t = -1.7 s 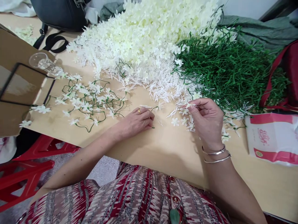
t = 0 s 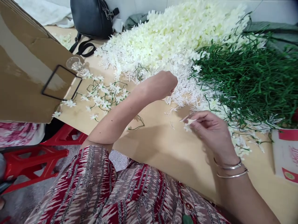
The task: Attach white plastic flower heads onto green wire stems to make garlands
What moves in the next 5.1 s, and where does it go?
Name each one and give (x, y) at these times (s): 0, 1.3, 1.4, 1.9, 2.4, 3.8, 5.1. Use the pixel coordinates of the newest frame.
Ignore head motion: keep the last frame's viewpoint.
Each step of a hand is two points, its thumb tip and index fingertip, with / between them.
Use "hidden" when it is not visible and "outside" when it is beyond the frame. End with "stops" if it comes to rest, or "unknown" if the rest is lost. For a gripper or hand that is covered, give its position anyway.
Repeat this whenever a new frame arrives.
white plastic flower head: (189, 123) (178, 136) (185, 138) (206, 121) (194, 121) (194, 122) hidden
left hand: (168, 92)/(165, 94) (190, 118)/(191, 109) (186, 110)/(186, 102) (189, 116)/(190, 106) (190, 120)/(198, 111) (191, 124)/(192, 119) (181, 107)/(183, 106)
right hand: (184, 123)/(186, 122) (179, 136)/(180, 136) (184, 138)/(185, 138) (204, 120)/(205, 121) (192, 121)/(193, 122) (192, 121)/(191, 124) (212, 120)/(208, 117)

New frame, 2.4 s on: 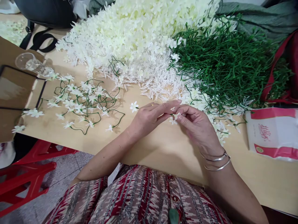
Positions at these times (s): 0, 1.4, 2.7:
left hand: (173, 115)/(179, 105) (174, 120)/(175, 114) (160, 105)/(162, 103)
right hand: (174, 116)/(176, 117) (174, 117)/(175, 119) (193, 114)/(189, 110)

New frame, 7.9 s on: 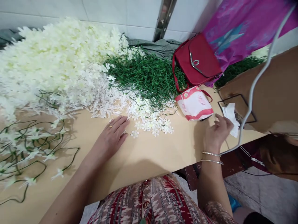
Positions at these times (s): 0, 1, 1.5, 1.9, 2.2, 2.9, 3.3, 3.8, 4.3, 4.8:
left hand: (126, 133)/(131, 122) (121, 128)/(120, 120) (131, 138)/(133, 137) (124, 127)/(124, 119) (118, 123)/(119, 121) (115, 121)/(116, 119) (120, 123)/(119, 122) (123, 126)/(125, 123) (123, 125)/(124, 123) (121, 122)/(119, 122)

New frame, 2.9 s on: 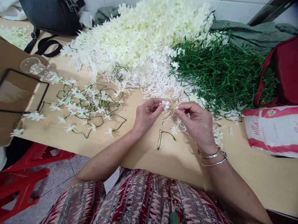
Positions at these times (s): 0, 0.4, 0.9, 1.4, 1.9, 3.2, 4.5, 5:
bent green wire stem: (162, 131) (162, 131) (162, 131) (162, 131) (162, 131) (162, 131) (164, 132) (169, 127)
white plastic flower head: (165, 105) (169, 109) (173, 112) (174, 111) (171, 108) (174, 109) (203, 102) (205, 101)
left hand: (166, 105)/(165, 103) (171, 109)/(167, 108) (173, 113)/(174, 110) (173, 112)/(173, 111) (173, 108)/(167, 108) (174, 112)/(173, 110) (173, 137)/(171, 131) (177, 126)/(172, 127)
right hand: (176, 110)/(175, 111) (173, 113)/(172, 116) (170, 116)/(174, 121) (172, 114)/(174, 117) (171, 111)/(174, 112) (175, 110)/(175, 110) (202, 101)/(202, 101) (202, 100)/(204, 101)

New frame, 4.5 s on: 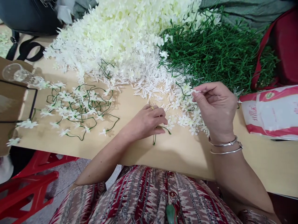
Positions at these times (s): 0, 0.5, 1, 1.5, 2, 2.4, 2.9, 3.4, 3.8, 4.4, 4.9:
bent green wire stem: (158, 128) (162, 122) (154, 115) (155, 118) (154, 120) (153, 120) (154, 119) (155, 118) (155, 119) (148, 131) (148, 129)
white plastic flower head: (194, 92) (196, 91) (173, 109) (170, 111) (168, 112) (165, 111) (165, 109) (168, 109) (166, 109) (162, 140) (162, 141)
left hand: (168, 132)/(165, 125) (170, 121)/(166, 121) (165, 107)/(162, 108) (168, 112)/(165, 112) (168, 113)/(164, 114) (167, 112)/(163, 113) (167, 111)/(164, 111) (168, 110)/(165, 110) (168, 110)/(165, 111) (162, 131)/(161, 128) (163, 108)/(155, 106)
right hand: (193, 92)/(194, 91) (192, 91)/(195, 91) (170, 110)/(174, 107) (167, 114)/(172, 109) (165, 111)/(170, 110) (163, 112)/(167, 111) (164, 110)/(167, 108) (168, 109)/(170, 106) (164, 108)/(168, 107) (171, 115)/(169, 117) (167, 110)/(164, 111)

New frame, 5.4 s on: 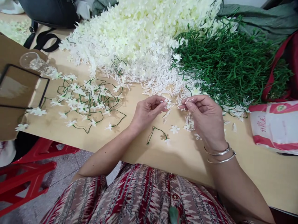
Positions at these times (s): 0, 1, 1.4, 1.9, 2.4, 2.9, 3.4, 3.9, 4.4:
bent green wire stem: (155, 128) (155, 128) (155, 128) (155, 128) (155, 128) (155, 128) (155, 128) (155, 138) (159, 123)
white plastic flower head: (167, 141) (167, 141) (167, 141) (167, 141) (167, 141) (167, 141) (167, 141) (166, 125) (169, 128)
white plastic flower head: (168, 104) (170, 108) (170, 106) (175, 106) (173, 107) (171, 107) (193, 100) (194, 98) (181, 112)
left hand: (170, 104)/(167, 103) (175, 106)/(174, 106) (173, 105)/(173, 105) (176, 110)/(173, 105) (172, 108)/(168, 106) (174, 106)/(169, 107) (169, 131)/(169, 130) (160, 144)/(157, 146) (171, 113)/(169, 114)
right hand: (184, 103)/(185, 102) (174, 111)/(172, 111) (172, 109)/(170, 110) (174, 108)/(176, 103) (174, 110)/(172, 108) (171, 111)/(169, 104) (194, 100)/(192, 102) (193, 99)/(194, 99) (179, 112)/(178, 112)

